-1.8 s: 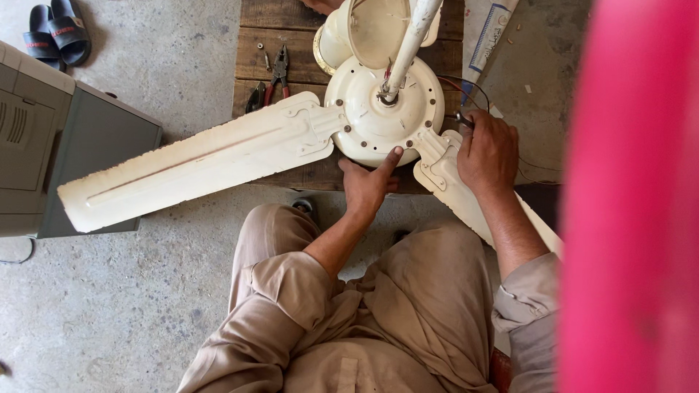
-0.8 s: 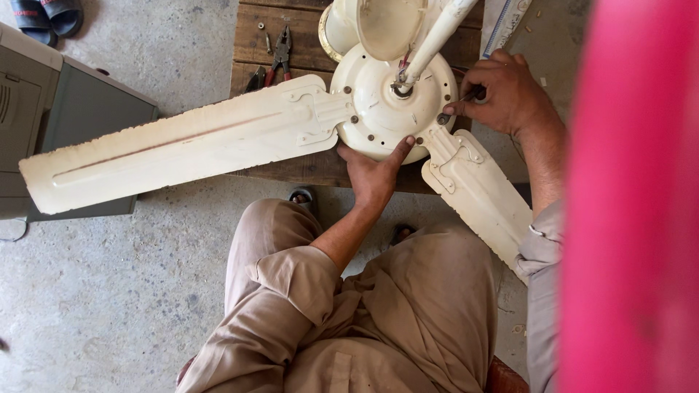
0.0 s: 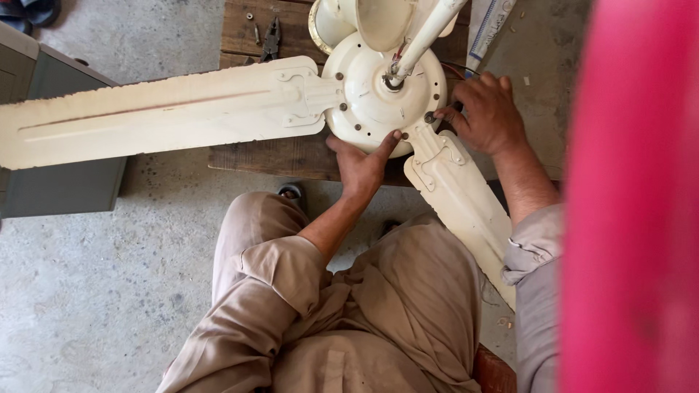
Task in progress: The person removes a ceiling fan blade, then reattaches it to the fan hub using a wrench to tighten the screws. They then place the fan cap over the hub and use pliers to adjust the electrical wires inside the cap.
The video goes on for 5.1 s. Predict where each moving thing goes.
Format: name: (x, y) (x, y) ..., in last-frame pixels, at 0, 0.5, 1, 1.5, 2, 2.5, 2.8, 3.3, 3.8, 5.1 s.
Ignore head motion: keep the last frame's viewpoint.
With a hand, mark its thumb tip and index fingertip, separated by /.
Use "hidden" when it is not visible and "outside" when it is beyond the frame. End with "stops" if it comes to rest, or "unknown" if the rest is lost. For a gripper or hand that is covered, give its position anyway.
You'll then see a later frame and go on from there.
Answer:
small metal wrench: (448, 110) (450, 115) (451, 124) (432, 127) (432, 125) (430, 134) (428, 137) (425, 138) (421, 136) (419, 141)
left hand: (396, 135)/(351, 132) (398, 134)/(352, 126) (399, 135)/(353, 125) (393, 131)/(353, 126) (400, 133)/(355, 125) (399, 134)/(355, 126) (398, 134)/(353, 124) (409, 146)/(360, 124) (387, 149)/(377, 142) (431, 178)/(431, 169)
right hand: (434, 116)/(458, 106) (436, 117)/(465, 112) (438, 120)/(464, 121) (417, 129)/(442, 122) (415, 129)/(445, 117) (411, 134)/(444, 131) (409, 135)/(437, 137) (404, 137)/(435, 137) stops

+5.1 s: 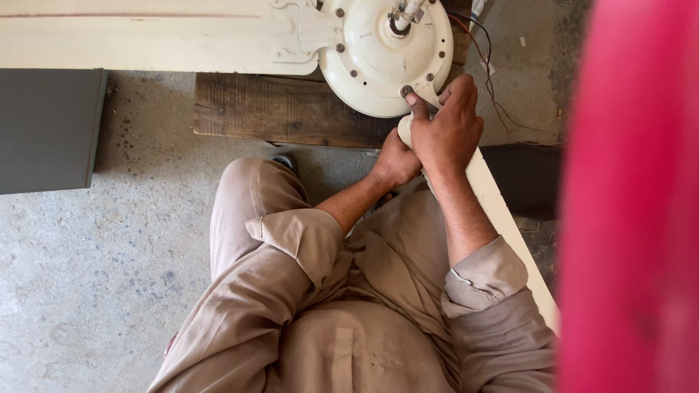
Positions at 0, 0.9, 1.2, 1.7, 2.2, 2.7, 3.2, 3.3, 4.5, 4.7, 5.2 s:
small metal wrench: (427, 104) (445, 88) (442, 79) (431, 65) (430, 67) (432, 72) (433, 73) (435, 73) (480, 60) (481, 140) (529, 239)
left hand: (435, 145)/(434, 137) (444, 144)/(443, 135) (448, 142)/(443, 134) (446, 142)/(437, 130) (446, 142)/(438, 132) (441, 144)/(433, 131) (443, 142)/(439, 128) (443, 142)/(439, 127) (444, 139)/(437, 125) (444, 140)/(436, 125) (444, 150)/(435, 133)
right hand: (409, 97)/(443, 93) (429, 84)/(447, 89) (425, 86)/(445, 73) (417, 87)/(437, 57) (414, 88)/(438, 64) (412, 86)/(438, 64) (407, 91)/(439, 67) (406, 88)/(439, 66) (457, 65)/(479, 68) (465, 147)/(488, 139) (520, 247)/(519, 244)

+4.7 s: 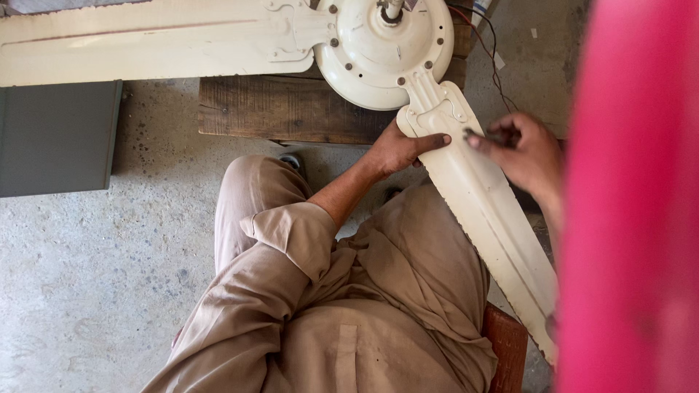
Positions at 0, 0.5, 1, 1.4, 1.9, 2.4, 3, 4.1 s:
cream three-blade ceiling fan: (383, 40) (379, 50) (372, 42) (379, 39) (406, 39) (461, 56) (457, 92) (427, 92)
small metal wrench: (488, 138) (542, 238) (536, 253) (507, 278) (506, 278) (522, 290) (466, 323) (396, 288)
left hand: (449, 139)/(440, 123) (448, 149)/(439, 133) (436, 136)/(417, 115) (418, 105)/(375, 94) (437, 130)/(364, 103) (475, 272)/(429, 221) (419, 270)/(384, 205) (351, 279)/(330, 205)
right hand: (471, 146)/(495, 136) (533, 247)/(532, 243) (533, 263)/(531, 260) (509, 292)/(509, 281) (502, 303)/(494, 283) (510, 317)/(496, 302) (458, 352)/(443, 331) (385, 314)/(383, 304)

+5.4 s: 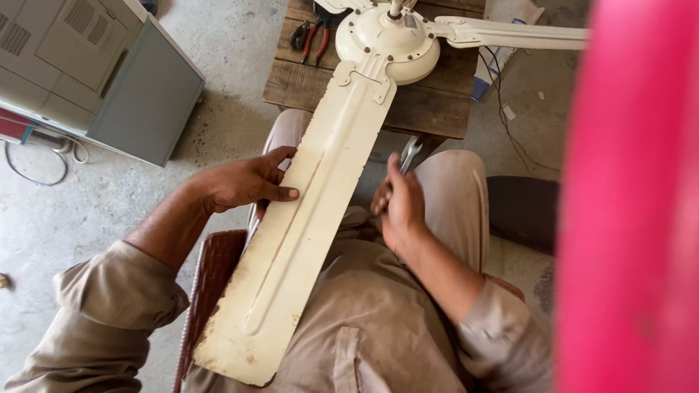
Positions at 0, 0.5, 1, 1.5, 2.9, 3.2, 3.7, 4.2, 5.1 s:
cream three-blade ceiling fan: (387, 44) (394, 57) (386, 54) (384, 57) (391, 49) (390, 50) (384, 47) (391, 45) (392, 56)
small metal wrench: (408, 156) (449, 91) (434, 81) (433, 83) (420, 105) (420, 109) (478, 95) (481, 99) (487, 107)
left hand: (296, 196)/(303, 160) (337, 124)/(324, 126) (352, 102)/(337, 84) (352, 102)/(340, 81) (317, 78)/(322, 38) (312, 76)/(319, 37) (316, 64)/(330, 42) (378, 78)/(346, 66) (388, 95)/(384, 102)
right hand: (395, 159)/(390, 181) (433, 68)/(431, 84) (415, 71)/(416, 69) (417, 74)/(418, 71) (396, 93)/(407, 96) (403, 96)/(408, 103) (447, 112)/(479, 95) (461, 141)/(478, 88) (469, 144)/(483, 95)

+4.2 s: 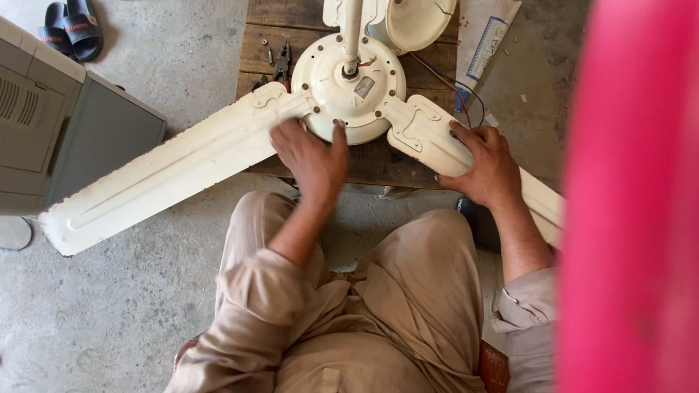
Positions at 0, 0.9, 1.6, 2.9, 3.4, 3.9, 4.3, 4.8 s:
cream three-blade ceiling fan: (348, 87) (353, 92) (356, 93) (350, 102) (347, 98) stops
small metal wrench: (459, 136) (467, 143) (488, 123) (411, 104) (403, 109) (406, 111) (399, 109) (400, 112)
left hand: (339, 127)/(300, 118) (355, 138)/(352, 139) (356, 126)/(349, 130) (353, 132)/(352, 133) (346, 128)/(343, 129) (347, 127)/(346, 128) (345, 127)/(345, 129) (350, 123)/(353, 132)
right hand: (441, 183)/(454, 124) (451, 184)/(461, 130) (451, 142)/(487, 113) (406, 106)/(411, 100) (402, 105)/(417, 100) (400, 108)/(416, 102) (396, 109)/(413, 104) (393, 112)/(411, 109)

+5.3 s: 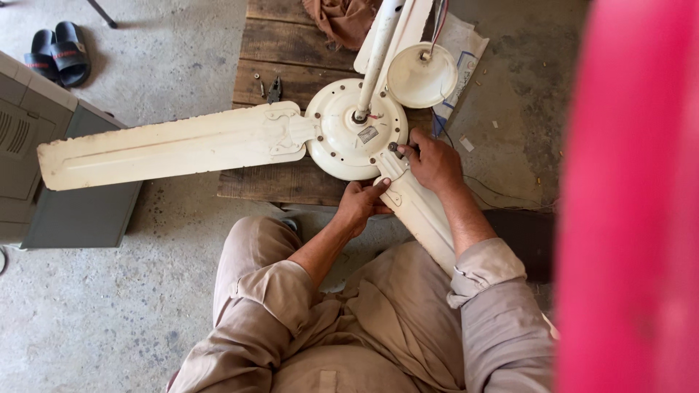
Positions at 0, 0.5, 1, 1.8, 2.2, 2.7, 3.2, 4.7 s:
small metal wrench: (404, 148) (404, 151) (403, 151) (387, 149) (387, 150) (388, 155) (384, 156) (380, 160)
right hand: (398, 148)/(413, 147) (399, 147)/(412, 148) (397, 146)/(409, 146) (382, 154)/(394, 137) (378, 155)/(393, 134) (380, 159)/(400, 136) (377, 156)/(402, 130) (373, 172)/(380, 163)

